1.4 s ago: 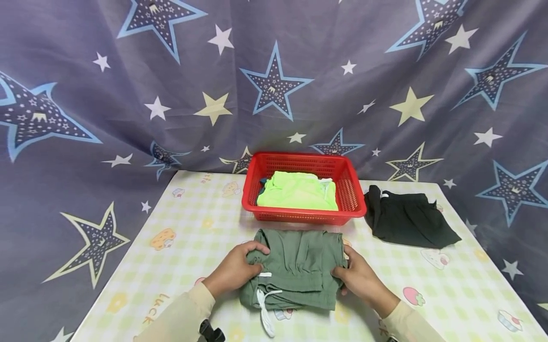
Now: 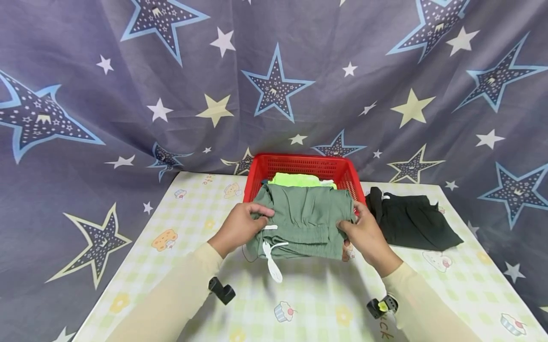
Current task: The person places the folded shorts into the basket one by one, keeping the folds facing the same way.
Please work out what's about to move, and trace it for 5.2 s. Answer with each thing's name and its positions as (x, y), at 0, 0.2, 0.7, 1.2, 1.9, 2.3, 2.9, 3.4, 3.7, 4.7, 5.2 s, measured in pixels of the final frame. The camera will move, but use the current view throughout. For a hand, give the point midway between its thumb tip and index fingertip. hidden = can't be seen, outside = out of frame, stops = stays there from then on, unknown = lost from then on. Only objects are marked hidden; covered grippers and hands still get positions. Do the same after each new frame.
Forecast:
folded sage green shorts: (302, 220) (303, 213) (303, 201) (305, 192) (306, 182) (305, 185) stops
folded black shorts: (413, 220) (413, 220) (413, 220) (413, 220) (413, 220) (413, 220) (413, 220) (413, 220) (408, 219) (409, 239) (406, 243)
left hand: (263, 217) (268, 211) (269, 202) (269, 192) (271, 186) (268, 191) (265, 191) (250, 193) (241, 204) (261, 242) (265, 244)
right hand: (334, 211) (336, 204) (325, 198) (325, 190) (322, 184) (321, 186) (330, 183) (397, 189) (407, 210) (396, 252) (429, 241)

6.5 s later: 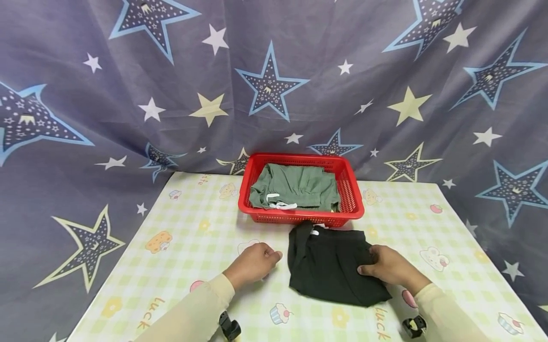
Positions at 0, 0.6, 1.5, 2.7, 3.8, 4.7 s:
folded black shorts: (334, 265) (307, 266) (298, 266) (303, 225) (300, 189) (298, 182)
left hand: (270, 256) (267, 258) (260, 254) (262, 214) (265, 177) (264, 172)
right hand: (355, 262) (325, 262) (319, 259) (331, 218) (321, 179) (316, 172)

